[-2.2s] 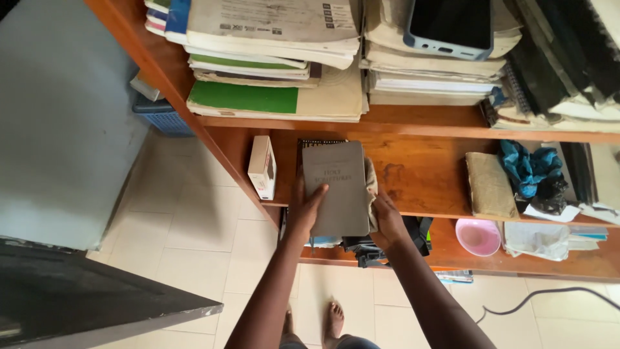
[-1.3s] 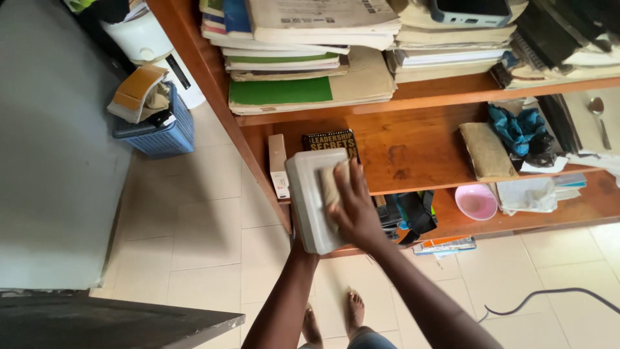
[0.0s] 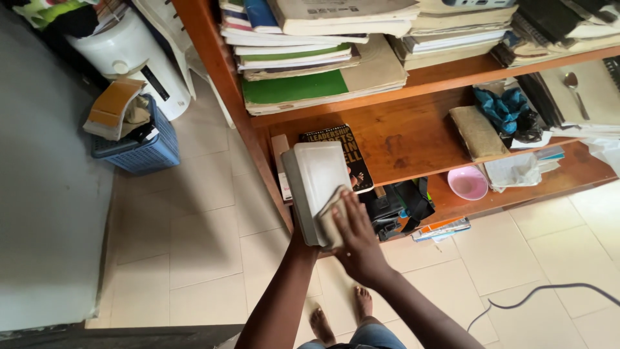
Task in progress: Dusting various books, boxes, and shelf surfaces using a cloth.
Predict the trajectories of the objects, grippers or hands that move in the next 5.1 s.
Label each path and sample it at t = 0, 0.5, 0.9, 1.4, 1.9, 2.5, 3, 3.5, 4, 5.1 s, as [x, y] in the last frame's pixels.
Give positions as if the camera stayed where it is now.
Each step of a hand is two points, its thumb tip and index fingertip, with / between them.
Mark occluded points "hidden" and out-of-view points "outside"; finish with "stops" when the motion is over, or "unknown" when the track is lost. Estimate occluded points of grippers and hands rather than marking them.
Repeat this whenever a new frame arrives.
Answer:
grey Holy Scriptures book: [319, 192] [334, 207] [331, 192] [375, 194] [416, 187] [436, 185] [442, 175] [440, 156] [434, 153] [424, 162]
beige dusting cloth: [333, 219] [335, 174] [337, 213] [398, 174] [431, 202] [463, 204] [470, 196] [468, 171] [460, 156] [498, 160]
worn tan book: [478, 133] [478, 133] [478, 133] [478, 133] [478, 133] [478, 133] [478, 133] [478, 133] [478, 133] [488, 159]
left hand: [311, 192]/[333, 180] [325, 191]/[341, 171] [337, 191]/[350, 168] [377, 179]/[377, 166] [408, 171]/[381, 163] [426, 187]/[404, 176] [427, 187]/[416, 177] [422, 182]/[408, 172] [417, 168]/[402, 159] [477, 162]/[458, 162]
right hand: [325, 244]/[334, 206] [330, 206]/[336, 160] [334, 241]/[339, 194] [398, 200]/[403, 163] [423, 230]/[438, 186] [457, 207]/[443, 198] [460, 199]/[451, 188] [460, 174]/[455, 166] [457, 161]/[451, 150] [496, 165]/[500, 150]

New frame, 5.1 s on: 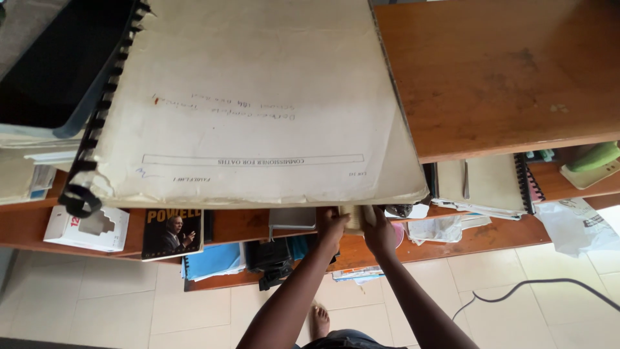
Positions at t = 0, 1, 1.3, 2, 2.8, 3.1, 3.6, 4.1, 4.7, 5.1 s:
beige dusting cloth: [368, 215] [318, 210] [316, 210] [210, 230] [190, 216] [191, 210] [184, 235] [163, 228] [155, 294] [93, 333]
worn tan book: [353, 216] [295, 211] [290, 211] [259, 219] stops
black Colin Powell book: [172, 227] [172, 227] [172, 227] [172, 227] [182, 232] [188, 233] [191, 233] [196, 233] [189, 266] [115, 345]
left hand: [350, 214]/[339, 210] [284, 218]/[270, 208] [283, 231]/[275, 219] [164, 250]/[161, 243] [173, 260]/[164, 233] [172, 260]/[164, 234] [181, 256]/[178, 252] [168, 247]/[176, 244] [169, 274]/[188, 266] outside/[123, 322]
right hand: [365, 221]/[372, 204] [312, 226]/[319, 207] [315, 224]/[318, 203] [207, 241]/[218, 225] [186, 232]/[181, 208] [180, 210]/[188, 199] [193, 255]/[175, 234] [169, 242]/[165, 217] [159, 329]/[147, 294] outside/[82, 326]

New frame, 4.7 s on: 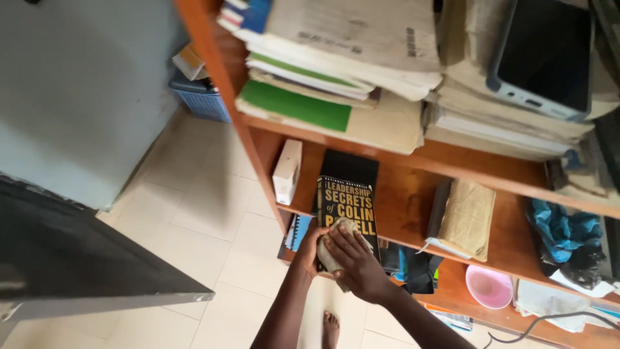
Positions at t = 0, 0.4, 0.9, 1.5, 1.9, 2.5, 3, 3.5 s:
beige dusting cloth: [335, 242] [304, 254] [174, 274] [195, 307] outside [297, 263] outside outside
black Colin Powell book: [347, 228] [312, 272] [216, 300] [230, 315] [260, 306] outside outside outside
left hand: [325, 227]/[335, 226] [291, 285]/[303, 253] [188, 315]/[206, 271] [187, 342]/[214, 279] [192, 330]/[239, 276] outside/[258, 336] outside outside
right hand: [331, 275]/[328, 238] [296, 281]/[298, 244] [168, 305]/[162, 258] outside/[169, 306] outside [291, 266]/[290, 223] outside outside

